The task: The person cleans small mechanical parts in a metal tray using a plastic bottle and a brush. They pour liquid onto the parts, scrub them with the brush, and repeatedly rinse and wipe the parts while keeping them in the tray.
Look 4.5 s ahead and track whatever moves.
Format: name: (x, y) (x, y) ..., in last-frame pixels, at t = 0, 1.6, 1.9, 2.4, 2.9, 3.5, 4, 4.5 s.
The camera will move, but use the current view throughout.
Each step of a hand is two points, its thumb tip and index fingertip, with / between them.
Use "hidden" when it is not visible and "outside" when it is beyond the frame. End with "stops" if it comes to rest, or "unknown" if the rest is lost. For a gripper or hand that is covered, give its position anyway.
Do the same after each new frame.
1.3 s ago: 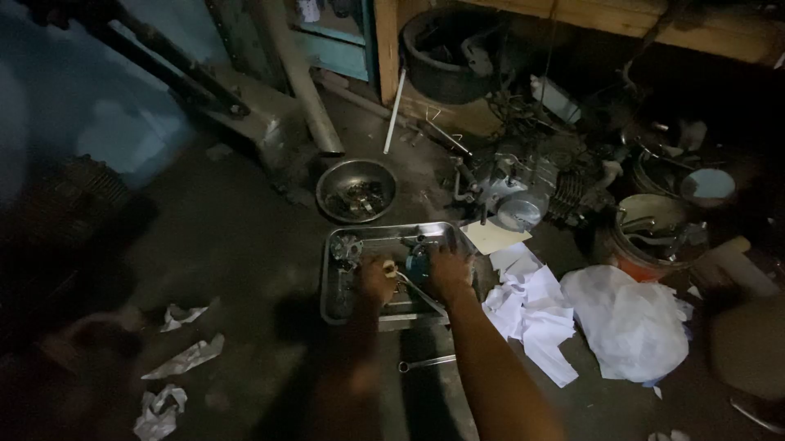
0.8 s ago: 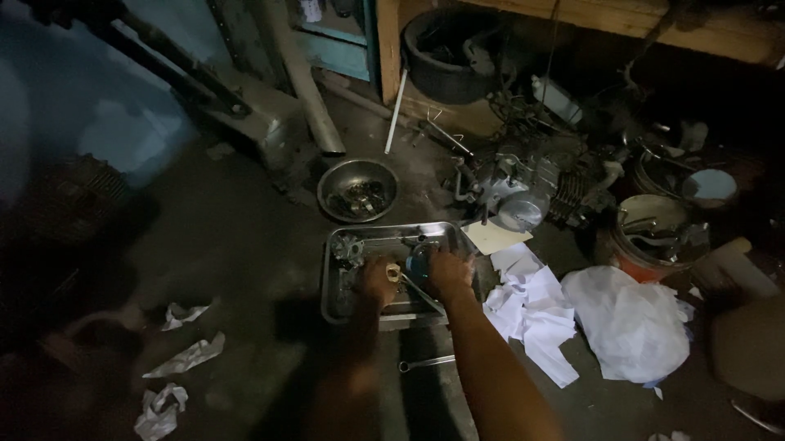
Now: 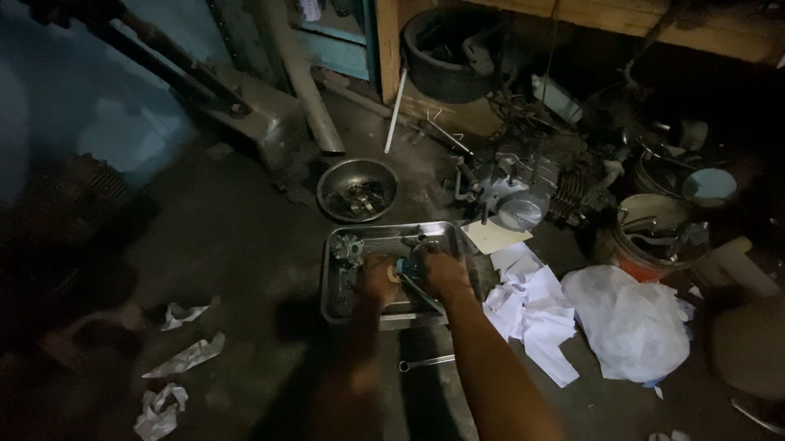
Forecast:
plastic bottle with blue cap: (420, 260) (445, 268) (447, 265) (441, 263) (421, 262) stops
left hand: (399, 275)/(394, 268) (394, 260)/(393, 270) (389, 257)/(391, 261) (392, 258)/(388, 274) (392, 261)/(392, 275) (389, 256)/(388, 271) (388, 259)/(386, 270) (385, 261)/(382, 269)
right hand: (432, 267)/(434, 271) (442, 275)/(451, 244) (442, 271)/(456, 249) (429, 266)/(449, 237) (419, 251)/(424, 241) (414, 264)/(421, 256) (410, 266)/(423, 260) (415, 256)/(422, 253)

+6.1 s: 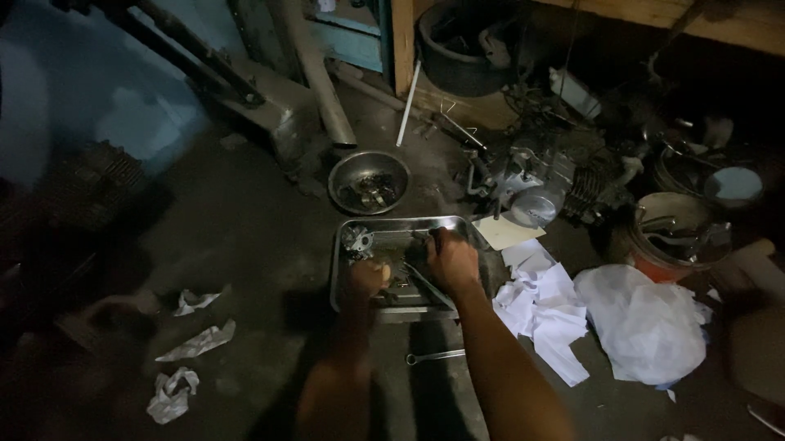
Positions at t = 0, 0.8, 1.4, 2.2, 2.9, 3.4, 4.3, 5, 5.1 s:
plastic bottle with blue cap: (430, 252) (441, 253) (451, 260) (450, 264) (464, 259) (463, 260) (455, 257) hidden hidden
small tan carburetor float: (384, 274) (367, 281) (361, 279) (351, 279) (351, 279) (351, 279) hidden hidden hidden
round metal carburetor bowl: (428, 248) (428, 248) (428, 248) (428, 248) (426, 244) (427, 243) (397, 224) stops
left hand: (393, 283)/(386, 277) (378, 275)/(372, 275) (398, 255)/(395, 260) (420, 259)/(413, 260) (430, 256)/(422, 242) (434, 250)/(426, 234) (407, 241)/(391, 216) stops
right hand: (428, 242)/(434, 238) (448, 238)/(454, 236) (464, 242)/(468, 239) (450, 276)/(460, 251) (455, 269)/(466, 249) (452, 268)/(463, 254) (437, 265)/(463, 240) (438, 228)/(439, 226) (435, 223)/(437, 220)

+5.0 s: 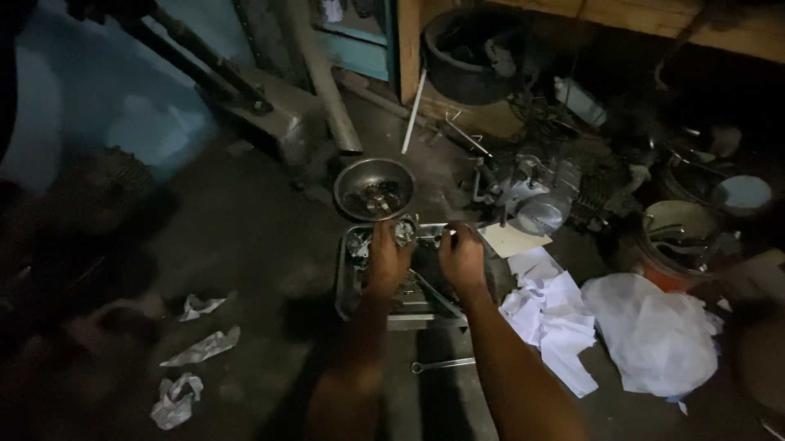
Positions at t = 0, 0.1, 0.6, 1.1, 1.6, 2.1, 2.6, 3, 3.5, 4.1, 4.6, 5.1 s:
round metal carburetor bowl: (405, 230) (404, 230) (412, 228) (414, 228) (415, 233) (415, 233) (415, 233) (415, 234) (414, 240) stops
left hand: (415, 243)/(398, 223) (414, 243)/(399, 223) (420, 243)/(405, 225) (417, 244)/(410, 216) (413, 239)/(408, 225) (399, 229)/(399, 220) (406, 234)/(403, 223) (406, 233)/(405, 222) (409, 239)/(409, 225) (405, 239)/(404, 230) (406, 247)/(408, 235) (399, 246)/(400, 233)
right hand: (446, 232)/(447, 230) (444, 227)/(445, 225) (433, 227)/(438, 223) (433, 227)/(436, 223) (432, 232)/(434, 228) (434, 231)/(434, 228) (429, 229)/(434, 231) (430, 231)/(436, 233) (427, 228)/(437, 235) (428, 234)/(436, 228) (427, 239)/(426, 232) (434, 231)/(435, 228)

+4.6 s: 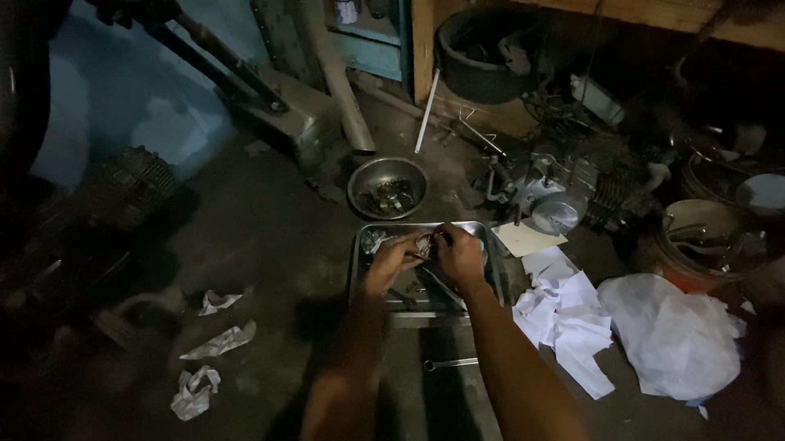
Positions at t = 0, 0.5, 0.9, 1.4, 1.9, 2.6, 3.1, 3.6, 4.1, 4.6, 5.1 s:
round metal carburetor bowl: (424, 245) (420, 242) (409, 241) (408, 242) (428, 242) (433, 241) (430, 238) (431, 247) (435, 244) (431, 240) (420, 246)
thin black gasket ring: hidden (432, 238) (434, 233) (503, 234) (538, 262) (544, 271) (529, 256) (520, 232) (519, 237) (521, 232) (517, 226)
left hand: (418, 247)/(420, 236) (411, 247)/(412, 233) (399, 244)/(398, 232) (404, 239)/(399, 234) (421, 241)/(417, 233) (427, 242)/(423, 232) (421, 242)/(419, 237) (416, 252)/(416, 251) (422, 238)/(416, 243) (422, 237)/(415, 246) (412, 248)/(416, 245)
right hand: (439, 239)/(438, 233) (446, 232)/(447, 228) (454, 232)/(450, 228) (510, 227)/(512, 225) (552, 268)/(552, 265) (556, 279)/(555, 277) (533, 265)/(538, 264) (530, 242)/(531, 239) (526, 249)/(529, 244) (532, 250)/(532, 245) (534, 237)/(533, 231)

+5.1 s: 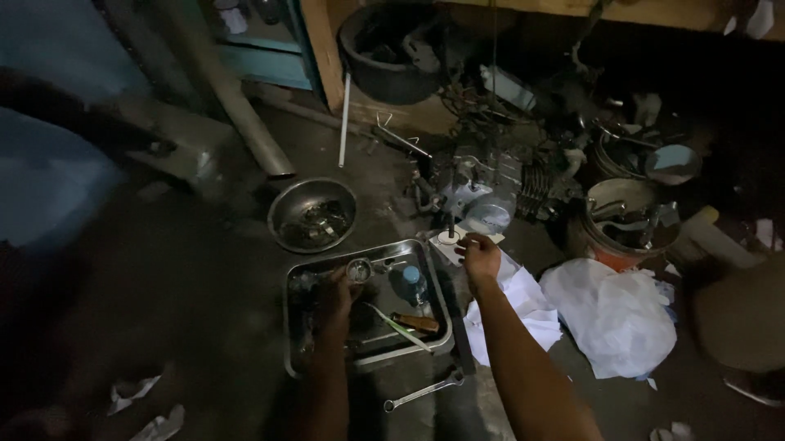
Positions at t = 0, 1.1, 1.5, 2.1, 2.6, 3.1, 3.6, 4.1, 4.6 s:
plastic bottle with blue cap: (416, 285) (410, 283) (397, 281) (383, 296) (384, 270) (405, 248) (399, 246) (396, 248) (397, 252)
left hand: (350, 276)/(355, 269) (341, 268)/(339, 263) (345, 276)/(345, 268) (351, 284)/(343, 278) (358, 288)/(353, 278) (344, 277)/(349, 274) (361, 284)/(352, 282) (347, 280)/(345, 276) (348, 271)/(345, 271)
right hand: (469, 242)/(467, 236) (410, 299)/(414, 265) (389, 299)/(401, 270) (391, 306)/(400, 288) (392, 269)/(395, 252) (412, 241)/(431, 227) (405, 239)/(424, 223) (402, 243)/(420, 228) (397, 243)/(418, 227)

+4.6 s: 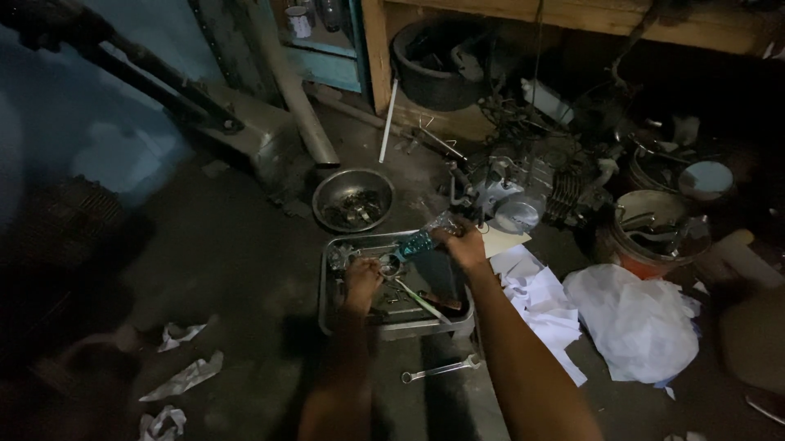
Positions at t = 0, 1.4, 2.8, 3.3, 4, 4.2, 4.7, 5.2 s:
round metal carburetor bowl: (388, 265) (380, 270) (387, 267) (387, 268) (383, 271) (386, 270) (384, 270) (385, 281)
left hand: (377, 259)/(374, 259) (387, 268)/(378, 270) (390, 284)/(377, 279) (378, 269)/(381, 262) (383, 271)/(376, 257) (374, 268)/(377, 259) (380, 280)/(382, 279) (377, 283)/(381, 282)

